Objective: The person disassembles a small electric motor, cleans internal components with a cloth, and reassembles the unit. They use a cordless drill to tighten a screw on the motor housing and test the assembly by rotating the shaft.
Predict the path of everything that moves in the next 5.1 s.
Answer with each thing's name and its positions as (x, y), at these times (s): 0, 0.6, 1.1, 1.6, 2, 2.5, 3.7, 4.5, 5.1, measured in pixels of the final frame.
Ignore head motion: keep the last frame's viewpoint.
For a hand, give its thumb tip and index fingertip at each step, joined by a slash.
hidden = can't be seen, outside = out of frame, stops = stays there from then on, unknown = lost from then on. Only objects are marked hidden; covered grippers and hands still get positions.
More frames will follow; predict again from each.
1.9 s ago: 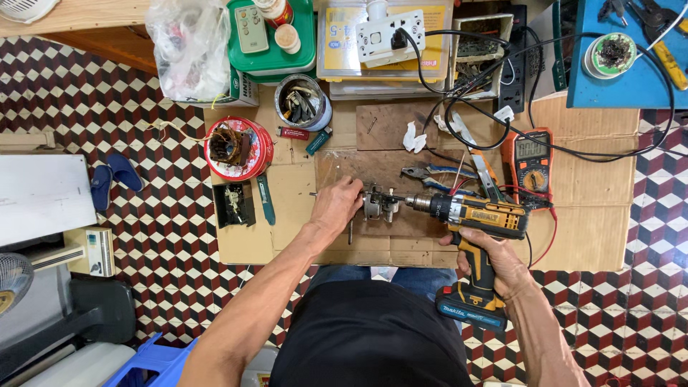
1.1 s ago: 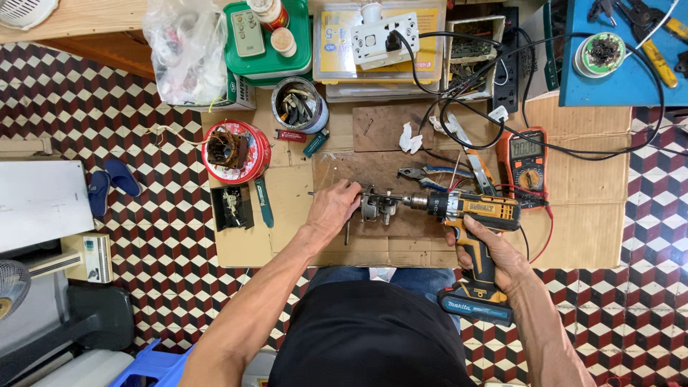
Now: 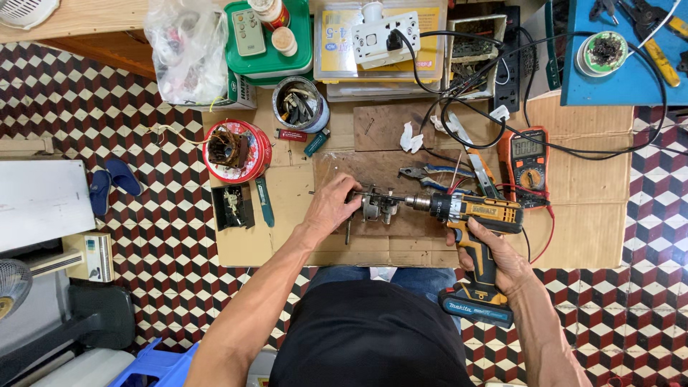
left hand: (359, 199)/(357, 189) (359, 200)/(356, 190) (359, 197)/(355, 189) (360, 199)/(354, 191) (359, 198)/(355, 188) (360, 199)/(356, 190) (354, 217)/(356, 193) stops

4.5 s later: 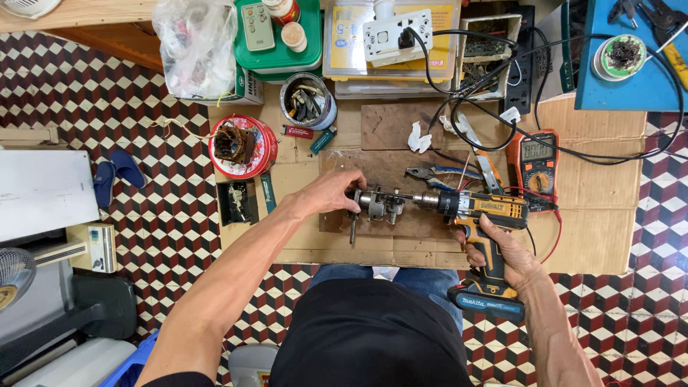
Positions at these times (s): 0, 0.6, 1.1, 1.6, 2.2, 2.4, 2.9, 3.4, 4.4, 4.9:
yellow and black cordless drill: (487, 212) (487, 211) (487, 213) (485, 214) (487, 211) (496, 217) (617, 249) (604, 208) (609, 218) (609, 218)
small metal electric motor: (378, 204) (379, 204) (380, 204) (380, 204) (380, 201) (380, 201) (401, 193) (374, 196) (376, 195) (381, 191)
left hand: (359, 213)/(361, 187) (358, 213)/(360, 189) (358, 214)/(362, 191) (356, 215)/(360, 190) (359, 213)/(362, 189) (361, 210)/(364, 185) (385, 197)/(381, 164) (352, 205)/(348, 203) (367, 187)/(355, 195) (359, 173)/(339, 195)
right hand: (483, 216)/(464, 222) (482, 215)/(463, 220) (482, 217)/(462, 221) (481, 219)/(461, 221) (482, 216)/(463, 217) (493, 226)/(474, 224) (628, 255)/(595, 239) (565, 221)/(564, 226) (396, 122)/(383, 113) (413, 167)/(419, 166)

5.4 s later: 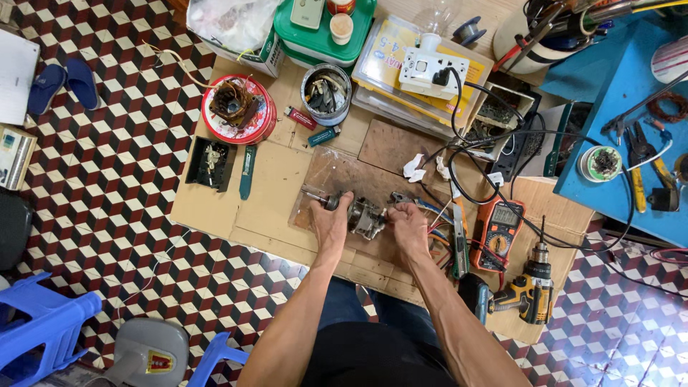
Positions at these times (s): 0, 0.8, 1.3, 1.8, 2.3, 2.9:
small metal electric motor: (362, 216) (332, 238) (347, 225) (375, 227) (380, 212) (402, 178)
left hand: (349, 194)/(328, 199) (291, 199)/(342, 200) (282, 193)/(330, 178) (304, 183)/(338, 167) (315, 168)/(359, 161) (337, 167)/(356, 145)
right hand: (391, 207)/(390, 208) (404, 243)/(402, 222) (349, 281)/(396, 214) (383, 276)/(421, 203) (379, 266)/(420, 190) (408, 217)/(434, 164)

